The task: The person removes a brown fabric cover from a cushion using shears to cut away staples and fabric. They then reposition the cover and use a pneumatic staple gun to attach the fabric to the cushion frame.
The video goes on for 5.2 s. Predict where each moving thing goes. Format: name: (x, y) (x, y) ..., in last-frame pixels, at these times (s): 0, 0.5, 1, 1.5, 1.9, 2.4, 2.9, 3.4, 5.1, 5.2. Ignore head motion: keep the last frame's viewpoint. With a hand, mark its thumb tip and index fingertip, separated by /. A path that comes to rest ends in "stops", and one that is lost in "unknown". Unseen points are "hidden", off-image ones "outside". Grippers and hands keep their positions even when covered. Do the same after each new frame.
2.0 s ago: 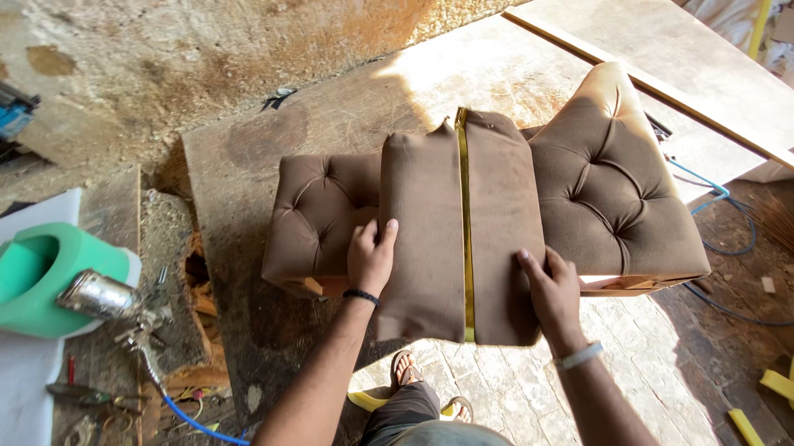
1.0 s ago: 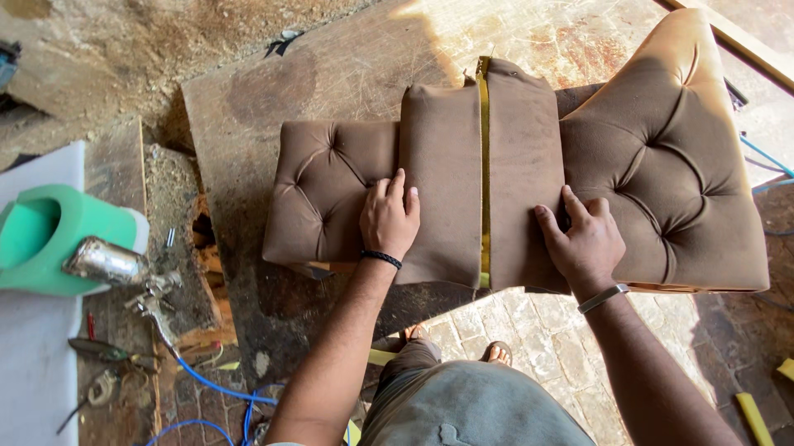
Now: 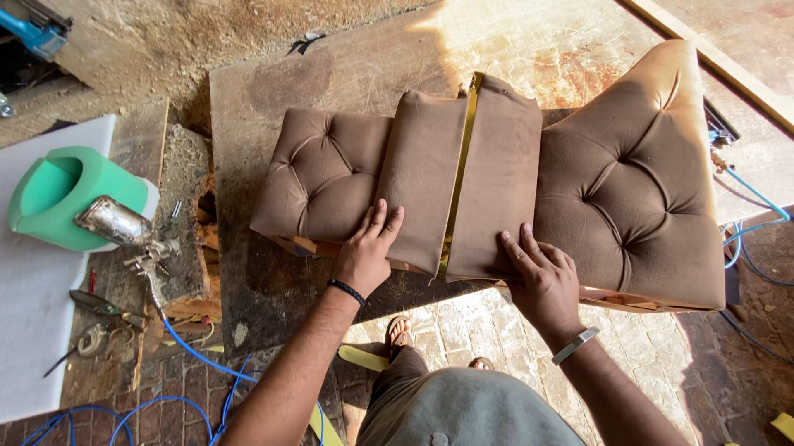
brown fabric-covered panel with gold stripe: (462, 180) (452, 187) (410, 120) (415, 168) (425, 183) (416, 200) (419, 156) (468, 101) (362, 78) (362, 78)
brown tufted cushion frame: (490, 198) (490, 198) (490, 198) (490, 198) (490, 198) (490, 198) (490, 198) (490, 198) (509, 229) (514, 230)
left hand: (375, 249)/(402, 208) (400, 225)/(382, 189) (403, 110)/(395, 104) (346, 135)/(355, 136) (360, 152)/(366, 157) (359, 153)/(357, 139) (441, 187)/(431, 143) (447, 178)/(433, 133) (354, 120)/(342, 116) (330, 114)/(321, 125)
right hand: (504, 276)/(503, 233) (511, 279)/(513, 234) (439, 288)/(434, 254) (497, 261)/(500, 242) (485, 245)/(495, 217) (473, 267)/(474, 237) (478, 268)/(476, 261) (488, 229)/(483, 226) unknown

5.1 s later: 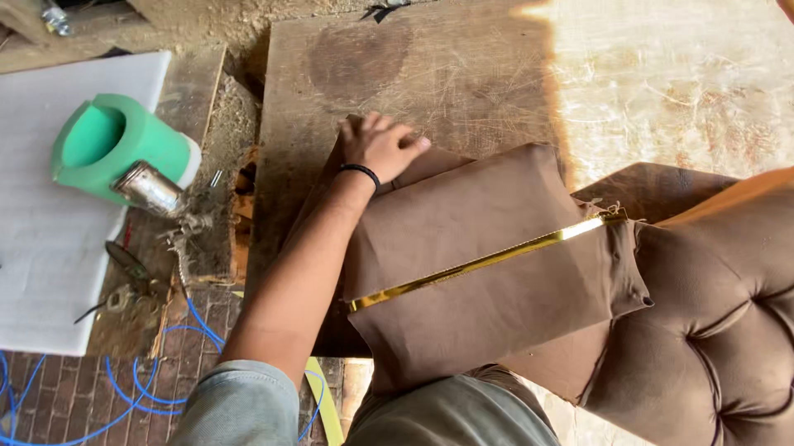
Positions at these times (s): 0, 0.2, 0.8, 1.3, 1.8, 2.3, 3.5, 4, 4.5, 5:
brown fabric-covered panel with gold stripe: (484, 266) (484, 266) (484, 266) (496, 255) (505, 213) (458, 227) (452, 213) (451, 214) (452, 206) (451, 198)
brown tufted cushion frame: (577, 322) (582, 317) (529, 253) (520, 242) (540, 246) stops
left hand: (426, 143)/(413, 130) (399, 129)/(385, 135) (323, 142)/(312, 140) (410, 208)/(370, 174) (428, 232)/(435, 223) (486, 259)/(480, 250) (548, 195)/(536, 146) (562, 195)/(550, 146) (554, 189)/(554, 149) (506, 173)/(508, 144)

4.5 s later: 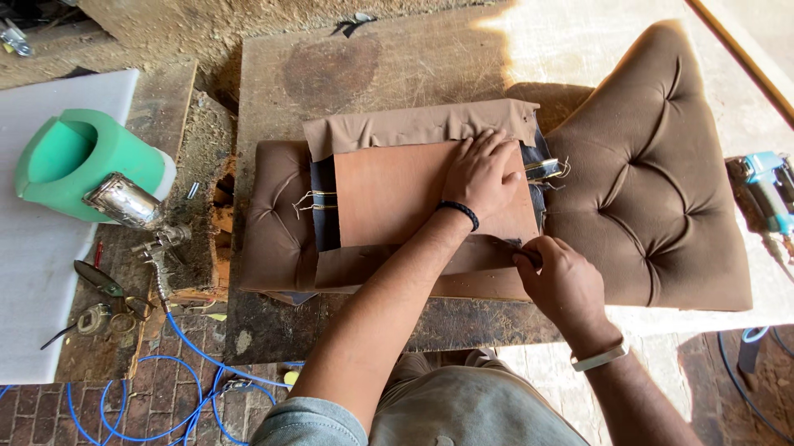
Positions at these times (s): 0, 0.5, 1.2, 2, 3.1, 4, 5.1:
brown fabric-covered panel with gold stripe: (428, 193) (426, 187) (423, 179) (423, 179) (438, 212) (400, 217) (377, 205)
large metal shears: (114, 291) (114, 291) (114, 291) (126, 281) (469, 331) (444, 416) (480, 354)
left hand: (517, 174)/(514, 139) (474, 162)/(473, 136) (221, 240)/(220, 231) (161, 285)/(152, 288) (403, 173)/(366, 130) (448, 223)/(441, 184) (421, 212)/(419, 177)
right hand: (517, 255)/(529, 253) (508, 248)/(505, 231) (332, 301)/(323, 291) (191, 336)/(189, 323) (433, 373)/(439, 372) outside (514, 371)/(486, 409)

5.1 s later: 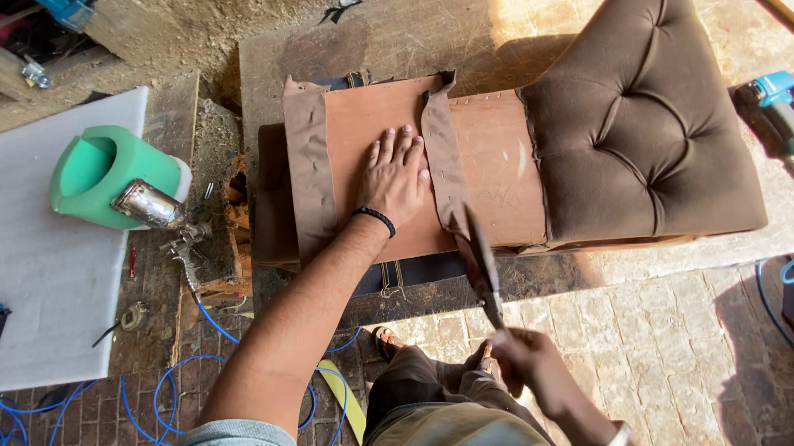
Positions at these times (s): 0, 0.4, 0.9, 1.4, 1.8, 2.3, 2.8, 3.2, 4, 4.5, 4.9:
large metal shears: (488, 291) (495, 263) (502, 275) (482, 262) (482, 247) (479, 229) (479, 215) (475, 186) (467, 176) (471, 156) (442, 71)
left hand: (422, 173)/(416, 139) (416, 165)/(411, 138) (414, 168)/(412, 139) (412, 164)/(407, 136) (412, 166)/(408, 137) (410, 161)/(404, 130) (412, 159)/(404, 129) (407, 161)/(398, 128) (414, 163)/(406, 145) (412, 169)/(401, 148) (400, 161)/(387, 151)
right hand: (525, 306)/(502, 346) (547, 289)/(513, 327) (564, 288)/(532, 332) (474, 303)/(488, 324) (470, 281)/(486, 312) (485, 258)/(485, 284) (489, 247)/(493, 278) (527, 211)/(506, 238) (485, 216)/(494, 241) (477, 202)/(497, 224) (502, 116)/(480, 146)

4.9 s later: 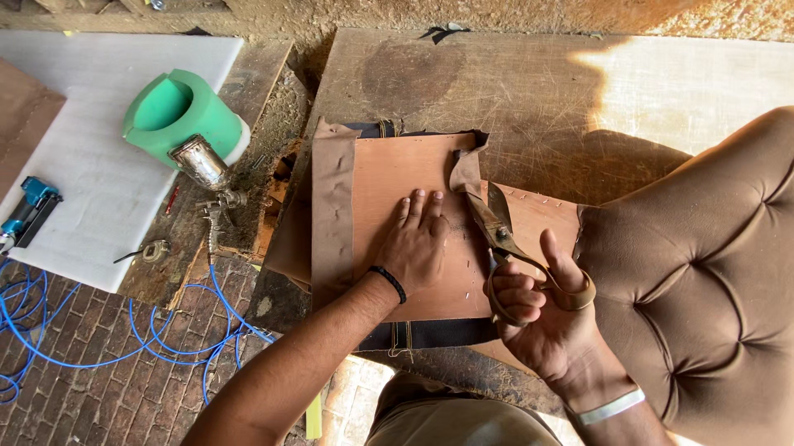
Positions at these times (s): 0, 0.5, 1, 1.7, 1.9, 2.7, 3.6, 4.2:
brown fabric-covered panel with gold stripe: (409, 229) (407, 227) (404, 227) (401, 226) (407, 225) (407, 221) (462, 192) (509, 228)
large metal shears: (501, 238) (507, 222) (467, 233) (489, 181) (480, 207) (494, 203) (559, 378) outside
left hand: (441, 233)/(433, 217) (435, 234)/(430, 227) (430, 239)/(429, 228) (439, 235)/(433, 208) (432, 242)/(428, 216) (435, 222)/(435, 206) (433, 281)/(427, 261) (513, 309)/(513, 301)
right hand: (559, 253)/(522, 277) (562, 219)/(525, 249) (458, 253)/(457, 276) (530, 178)/(493, 204) (470, 221)/(471, 254) (514, 222)/(503, 248) (564, 433)/outside outside

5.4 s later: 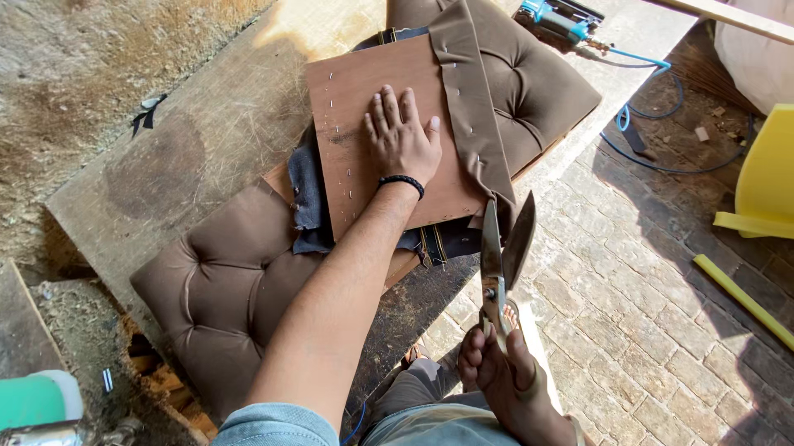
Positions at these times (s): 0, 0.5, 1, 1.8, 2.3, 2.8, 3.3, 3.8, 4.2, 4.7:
large metal shears: (495, 294) (494, 280) (517, 260) (509, 245) (494, 224) (513, 211) (506, 206) (505, 188) (509, 167) (508, 127)
left hand: (434, 118)/(404, 87) (436, 122)/(405, 89) (436, 133)/(411, 95) stops
right hand: (526, 328)/(479, 342) (514, 316)/(480, 335) (567, 293)/(529, 321) (500, 273)/(499, 295) (522, 259)/(486, 285) (572, 215)/(529, 245) (494, 243)/(514, 265) (501, 212)/(505, 243) (555, 173)/(516, 211) (541, 137)/(514, 177)

